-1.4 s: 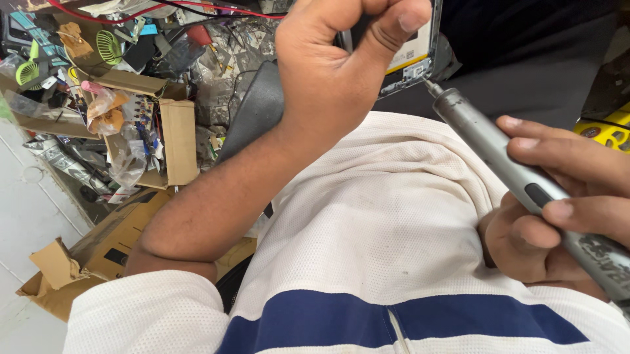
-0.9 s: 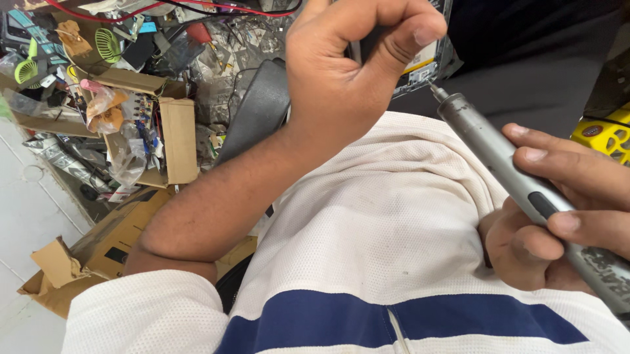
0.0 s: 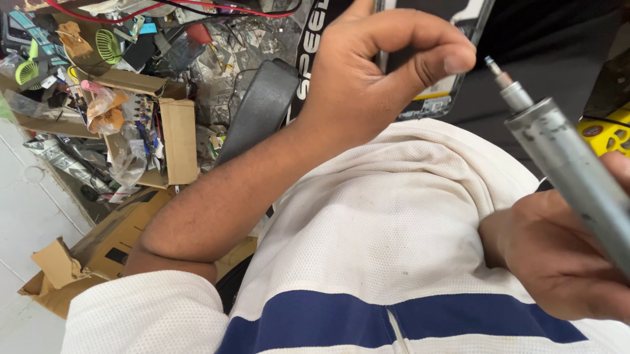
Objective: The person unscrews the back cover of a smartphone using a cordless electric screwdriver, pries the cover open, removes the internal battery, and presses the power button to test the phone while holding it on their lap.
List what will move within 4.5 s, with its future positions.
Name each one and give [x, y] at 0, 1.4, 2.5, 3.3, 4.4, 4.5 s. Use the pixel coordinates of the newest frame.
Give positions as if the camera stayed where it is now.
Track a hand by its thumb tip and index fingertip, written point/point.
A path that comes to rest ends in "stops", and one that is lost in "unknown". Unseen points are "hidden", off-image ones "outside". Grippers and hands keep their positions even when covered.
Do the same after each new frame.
opened smartphone: [435, 34] [409, 34] [402, 35] [401, 34] [436, 42] [437, 43]
gray electric screwdriver: [586, 187] [531, 210] [515, 207] [545, 207] [572, 209] [573, 210]
left hand: [470, 67]/[455, 61] [430, 16]/[427, 28] [440, 27]/[424, 33] [432, 19]/[421, 25] [451, 64]/[440, 71] [453, 60]/[438, 68]
right hand: [605, 203]/outside [556, 248]/[578, 197] [483, 220]/[533, 207] [563, 254]/[589, 211] [589, 284]/outside [585, 286]/outside

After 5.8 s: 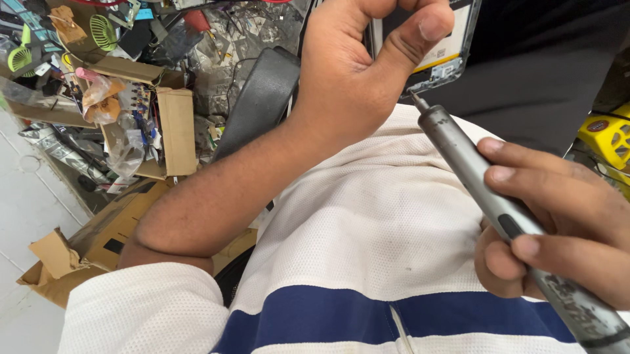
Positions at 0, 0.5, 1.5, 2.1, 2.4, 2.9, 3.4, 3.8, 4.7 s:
opened smartphone: [425, 20] [429, 21] [426, 24] [423, 26] [423, 29] [423, 15] [483, 5] outside outside
gray electric screwdriver: [517, 231] [516, 231] [525, 228] [514, 225] [514, 226] [552, 231] [612, 219] [606, 213] [629, 99]
left hand: [446, 20]/[434, 43] [456, 28]/[435, 52] [456, 37]/[438, 52] [483, 34]/[449, 44] [484, 34]/[449, 46] [467, 28]/[434, 46] [478, 97]/[454, 90] [478, 109]/[458, 93] [452, 71]/[437, 74]
right hand: [476, 239]/[532, 226] [487, 242]/[526, 224] [481, 243]/[521, 226] [467, 244]/[517, 217] [474, 235]/[529, 221] [583, 305]/[612, 246] outside outside [608, 71]/[611, 68]

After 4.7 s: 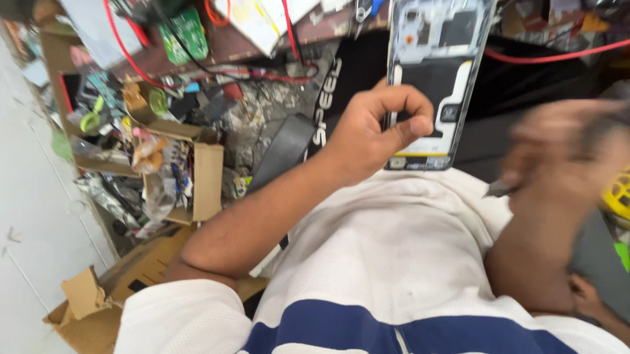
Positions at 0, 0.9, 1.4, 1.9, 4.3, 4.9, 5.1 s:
opened smartphone: [433, 79] [456, 77] [444, 81] [442, 90] [391, 35] [401, 57] [398, 82]
gray electric screwdriver: [576, 148] [496, 133] [485, 139] [488, 143] hidden hidden hidden
metal tweezers: hidden hidden hidden hidden hidden [465, 213] [490, 228]
left hand: [429, 127]/[419, 130] outside outside outside [300, 34]/[422, 27] [305, 60]/[423, 46] [300, 81]/[430, 55]
right hand: [553, 127]/[558, 124] [471, 114]/[475, 89] [462, 121]/[464, 91] [462, 132]/[463, 97] unknown

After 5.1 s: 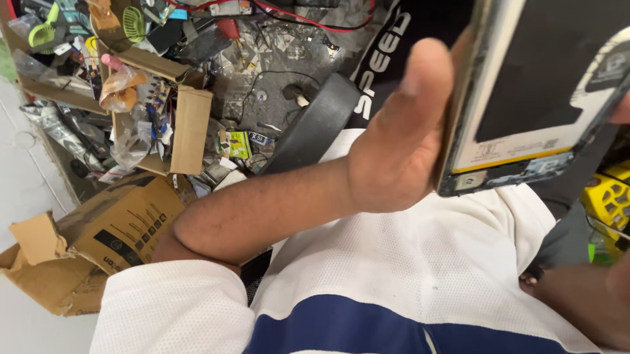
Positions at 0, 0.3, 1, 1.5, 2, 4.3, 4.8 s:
opened smartphone: [537, 64] [538, 72] [510, 77] [452, 75] [421, 115] outside outside
metal tweezers: [566, 246] [624, 282] [625, 282] [573, 273] [580, 257] hidden outside
left hand: [395, 37]/[583, 34] [372, 65]/[592, 47] [332, 174]/[550, 39] [324, 253]/[530, 83] [362, 298]/[539, 125] [439, 50]/outside outside
right hand: [597, 275]/[596, 261] [590, 270]/[627, 275] [576, 251]/outside [520, 220]/[615, 235] [525, 203]/outside unknown

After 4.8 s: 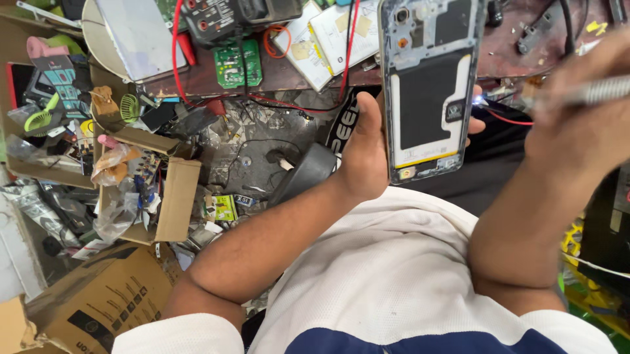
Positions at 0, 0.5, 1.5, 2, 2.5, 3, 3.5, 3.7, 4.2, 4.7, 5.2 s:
opened smartphone: [430, 88] [430, 128] [415, 141] [403, 131] [402, 129] [444, 165] [439, 161] [422, 159] [431, 164] [439, 162] [443, 164]
metal tweezers: [591, 92] [584, 134] hidden hidden hidden hidden hidden hidden hidden hidden hidden
yellow plastic pry card: hidden hidden hidden hidden hidden [599, 190] [574, 206] [557, 196] [583, 208] [583, 159] [574, 184]
left hand: [359, 100]/[451, 81] [438, 119]/[447, 118] [446, 176]/[425, 85] [432, 148]/[418, 75] [428, 145]/[404, 68] [460, 197]/[434, 107] [446, 192]/[442, 97] [439, 187]/[411, 77] [446, 189]/[429, 93] [455, 192]/[437, 92] [455, 195]/[443, 98]
right hand: outside/[580, 69] [596, 105]/[555, 106] unknown

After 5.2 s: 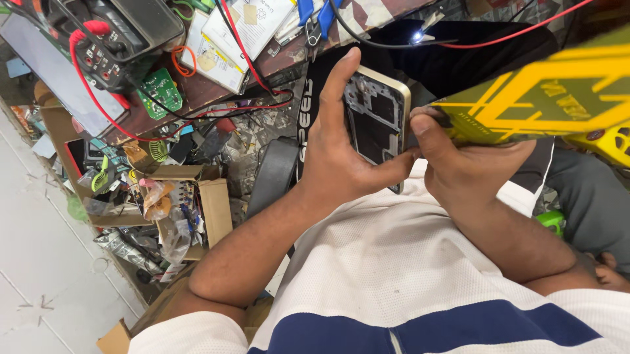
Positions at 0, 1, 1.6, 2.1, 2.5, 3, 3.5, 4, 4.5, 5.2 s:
opened smartphone: [378, 126] [378, 119] [380, 119] [373, 119] [375, 124] [374, 125] [376, 126] [376, 134] [396, 155] [396, 154]
yellow plastic pry card: [546, 100] [540, 92] [543, 132] [540, 132] [537, 116] [545, 106] [554, 92] [558, 54] [542, 156] [530, 135]
left hand: [409, 153]/[345, 58] [408, 142]/[350, 69] [411, 140]/[357, 78] [408, 140]/[348, 78] [412, 142]/[349, 72] [408, 137]/[352, 83] [407, 141]/[362, 82] [408, 159]/[358, 64] [427, 188]/[368, 82] [441, 192]/[368, 90]
right hand: [423, 116]/[452, 108] [426, 115]/[463, 98] [426, 119]/[452, 116] [423, 123]/[450, 119] [430, 128]/[499, 101] [427, 125]/[465, 109] [427, 119]/[459, 104] [553, 80]/[500, 100] [463, 155]/[484, 136] [462, 139]/[480, 121]

